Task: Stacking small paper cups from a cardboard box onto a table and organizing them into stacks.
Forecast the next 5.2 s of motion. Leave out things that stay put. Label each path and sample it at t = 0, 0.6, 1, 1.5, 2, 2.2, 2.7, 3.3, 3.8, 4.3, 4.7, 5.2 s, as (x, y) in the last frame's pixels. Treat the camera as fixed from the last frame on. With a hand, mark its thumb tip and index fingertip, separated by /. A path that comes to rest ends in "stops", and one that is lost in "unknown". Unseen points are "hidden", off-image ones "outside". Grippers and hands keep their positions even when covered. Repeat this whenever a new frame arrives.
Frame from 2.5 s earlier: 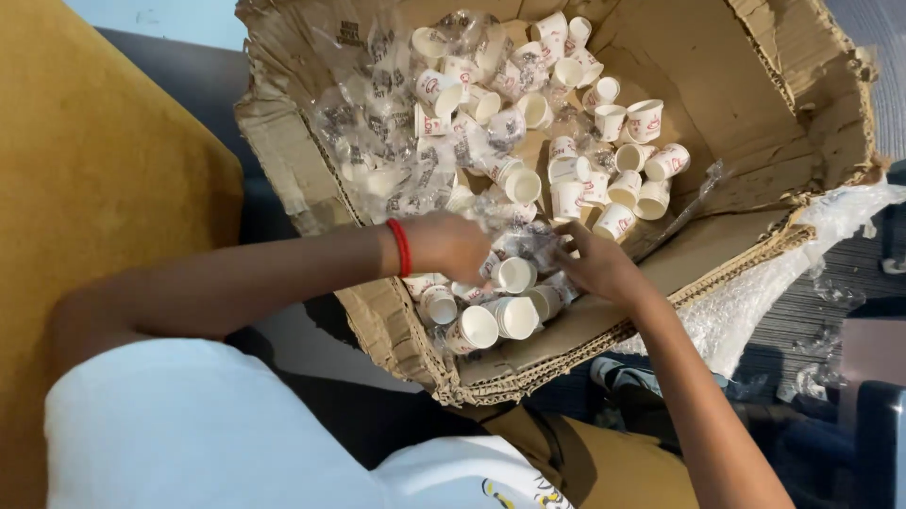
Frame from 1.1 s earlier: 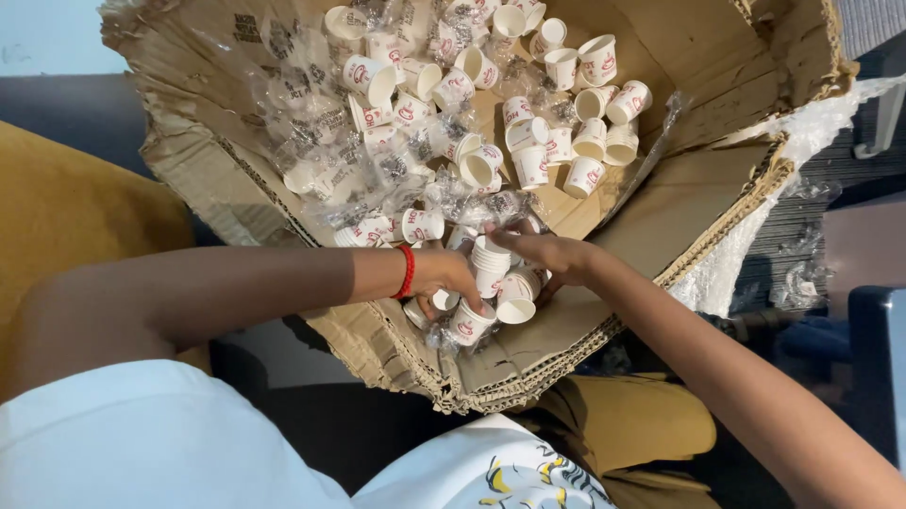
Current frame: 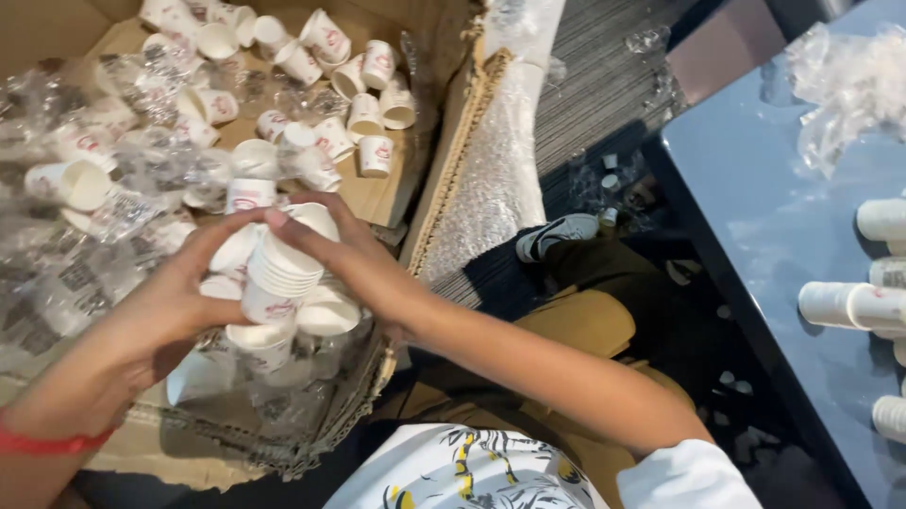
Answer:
tall stack of paper cups: (856, 305) (856, 305) (856, 305) (856, 305) (856, 305) (856, 305) (902, 330) outside outside outside outside outside
medium stack of paper cups: (286, 266) (290, 266) (352, 235) outside (863, 286) (852, 302) (852, 302) (852, 302) (852, 302) (852, 302) (867, 313) outside
white paper cup with red print: hidden hidden hidden hidden hidden hidden (826, 219) (828, 218) (823, 211) outside hidden hidden
clear plastic sleeve: (290, 379) (303, 362) (352, 337) (841, 297) outside stops
left hand: (265, 319)/(266, 219) (262, 315)/(276, 201) (335, 273)/(368, 133) (904, 265)/outside (857, 247)/outside (839, 247)/outside (854, 227)/(863, 188) (842, 231)/(853, 216) (831, 235)/(847, 188) outside (875, 340)/outside outside
right hand: (277, 225)/(288, 202) (318, 216)/(314, 188) (434, 181)/(411, 130) outside outside outside (881, 333)/outside outside (850, 345)/outside (844, 353)/outside (843, 352)/outside (845, 359)/outside

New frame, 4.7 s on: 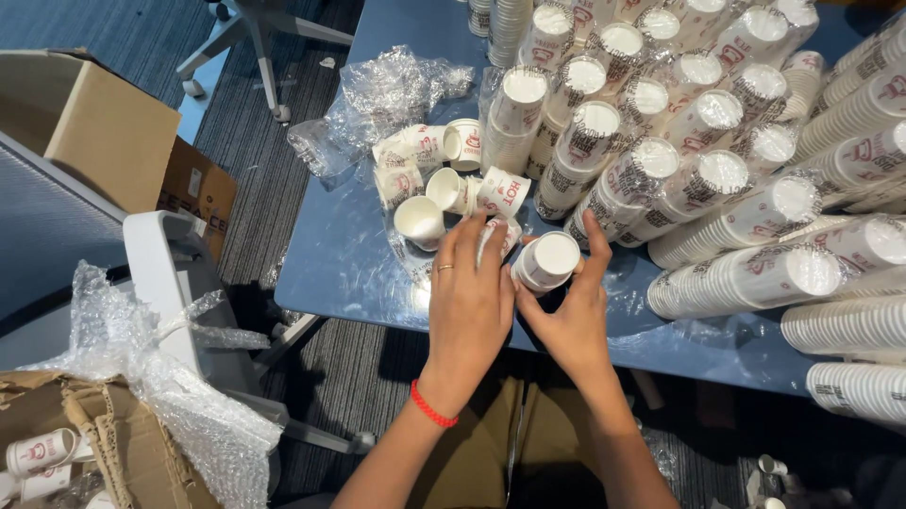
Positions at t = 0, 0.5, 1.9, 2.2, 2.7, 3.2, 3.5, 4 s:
tall stack of paper cups: (545, 263) (557, 262) (569, 271) stops
medium stack of paper cups: (494, 240) (518, 227) hidden hidden hidden hidden hidden hidden
white paper cup with red print: hidden hidden (493, 280) (486, 261) (476, 245) (466, 229) stops
clear plastic sleeve: (413, 262) (413, 262) (413, 262) (413, 262) (413, 262) (417, 287) (428, 240) (374, 245)
left hand: (501, 271)/(496, 226) (544, 266)/(500, 199) (509, 298)/(501, 260) (501, 266)/(507, 247) (525, 288)/(529, 231) (440, 310)/(424, 276) (402, 281)/(406, 283) (325, 294)/(333, 277)
right hand: (513, 283)/(588, 212) (519, 286)/(584, 210) (578, 317)/(620, 281) (582, 320)/(590, 303) (571, 321)/(578, 309) (579, 325)/(580, 317) (579, 326)/(580, 319) (526, 352)/(527, 348)

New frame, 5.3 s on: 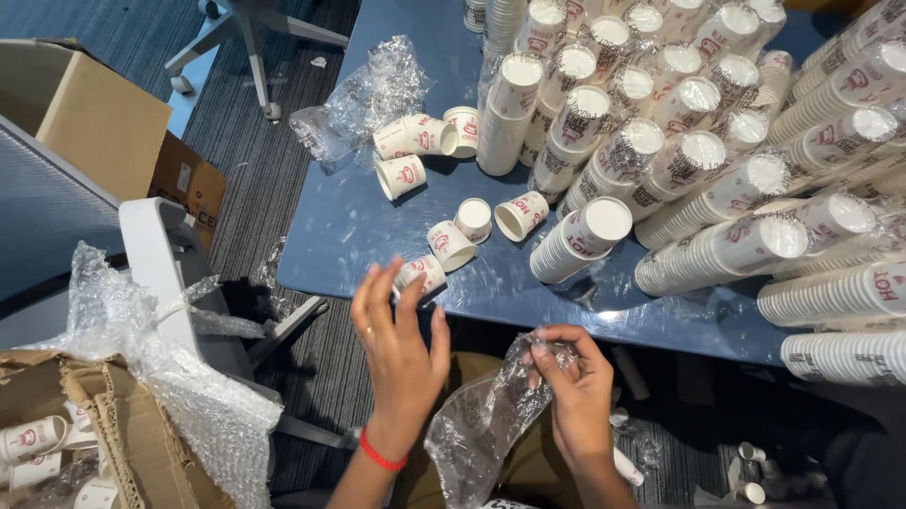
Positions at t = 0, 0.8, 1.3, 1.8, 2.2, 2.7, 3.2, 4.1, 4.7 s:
short stack of paper cups: (420, 276) (373, 216) stops
white paper cup with red print: (450, 245) (450, 245) (459, 224) (439, 244) (444, 241) (448, 235) stops
clear plastic sleeve: (488, 417) (478, 423) (480, 428) (483, 429) (487, 424) (527, 419) (590, 442) (776, 242) (637, 182)
left hand: (440, 310)/(424, 280) (398, 227)/(368, 205) (482, 255)/(465, 221) (443, 232)/(431, 194) (469, 248)/(444, 234) (515, 345)/(516, 327) (539, 382)/(529, 342) (558, 270)/(582, 262) (528, 275)/(555, 223)
right hand: (535, 348)/(536, 334) (531, 357)/(530, 346) (531, 359)/(529, 348) (532, 358)/(527, 348) (534, 356)/(527, 346) (539, 360)/(535, 345) (525, 381)/(539, 344) (665, 285)/(683, 264) (605, 273)/(608, 250)

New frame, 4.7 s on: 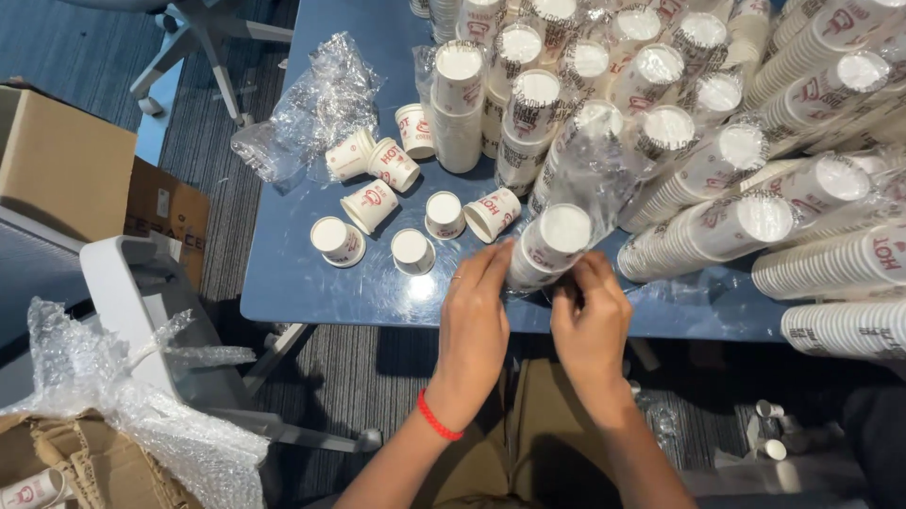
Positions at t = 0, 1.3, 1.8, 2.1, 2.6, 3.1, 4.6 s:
tall stack of paper cups: (548, 247) (548, 351) (561, 399) (570, 380) (514, 337) (454, 314) (591, 258)
clear plastic sleeve: (583, 191) (549, 377) (564, 436) (599, 412) (513, 351) (451, 322) (591, 258)
left hand: (488, 295)/(507, 239) (570, 463)/(546, 468) (599, 479)/(536, 464) (578, 406)/(564, 375) (548, 355)/(520, 327) (471, 307)/(443, 289) (479, 329)/(471, 300)
right hand: (572, 281)/(572, 257) (583, 401)/(609, 425) (615, 443)/(599, 435) (646, 396)/(602, 371) (512, 384)/(534, 338) (578, 372)/(649, 347) (501, 261)/(465, 213)

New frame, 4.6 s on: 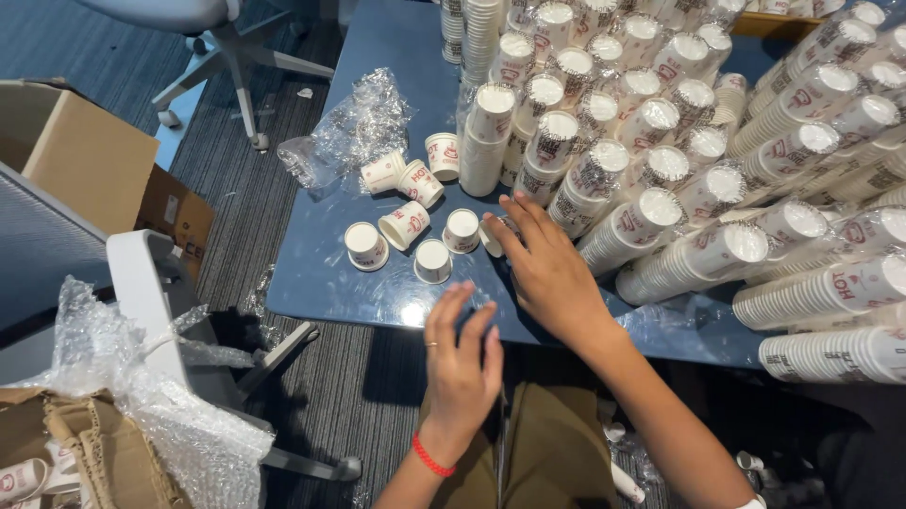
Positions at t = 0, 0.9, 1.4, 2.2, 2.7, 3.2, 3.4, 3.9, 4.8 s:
short stack of paper cups: (365, 246) (365, 246) (365, 246) (365, 246) (372, 267) (508, 284) (510, 285) (504, 286) hidden
white paper cup marked HOT: (494, 235) (503, 282) (503, 283) hidden hidden hidden hidden hidden hidden
white paper cup with red print: (462, 230) (462, 230) (458, 239) (501, 293) (498, 290) hidden hidden hidden hidden
white paper cup with red print: (403, 225) (403, 225) (403, 225) (403, 225) (403, 225) (403, 225) (403, 225) (407, 227) (503, 278)
left hand: (494, 330)/(491, 301) (496, 318)/(476, 252) (468, 260)/(475, 239) (486, 312)/(474, 264) (398, 276)/(369, 242) (515, 314)/(496, 262) (513, 316)/(494, 263) (420, 241)/(403, 202) (521, 296)/(497, 251)
right hand: (519, 270)/(493, 222) (495, 302)/(503, 278) (493, 302)/(517, 256) (492, 315)/(497, 267) (480, 310)/(510, 248) (490, 312)/(508, 253) (490, 313)/(498, 258) (482, 309)/(503, 251) (494, 307)/(551, 241)

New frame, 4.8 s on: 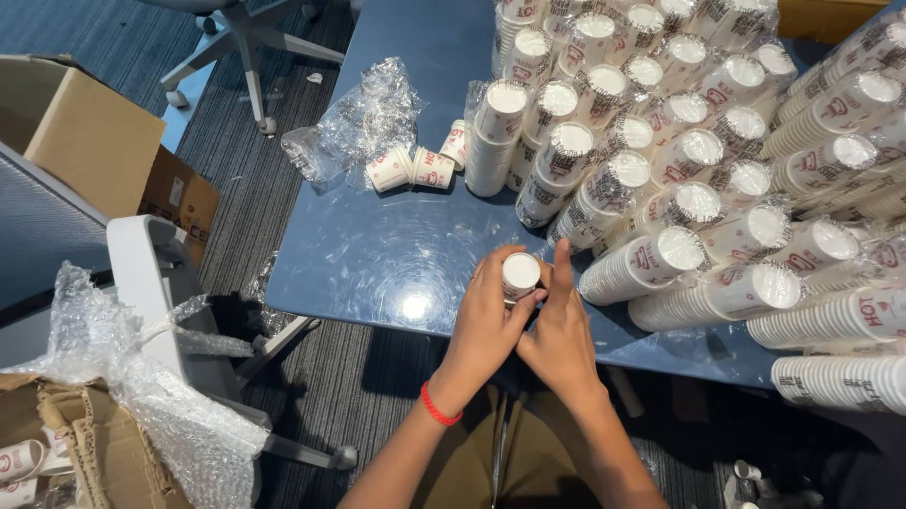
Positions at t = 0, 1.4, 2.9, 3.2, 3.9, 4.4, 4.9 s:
white paper cup with red print: (520, 276) (507, 279) (422, 227) (422, 227) (422, 227) hidden hidden
short stack of paper cups: (388, 170) (404, 197) (436, 299) (411, 263) (444, 274) (432, 295) (517, 275)
white paper cup marked HOT: (432, 168) (444, 216) (485, 261) (474, 267) (526, 250) (497, 281) hidden
left hand: (536, 294)/(514, 246) (454, 241)/(441, 192) (450, 306)/(424, 259) (433, 265)/(419, 232) (465, 288)/(453, 252) (469, 306)/(427, 275) (530, 295)/(533, 226)
right hand: (508, 305)/(571, 239) (490, 303)/(526, 244) (505, 285)/(528, 249) (478, 294)/(503, 235) (517, 269)/(538, 233) (486, 299)/(512, 252) (492, 307)/(554, 243)

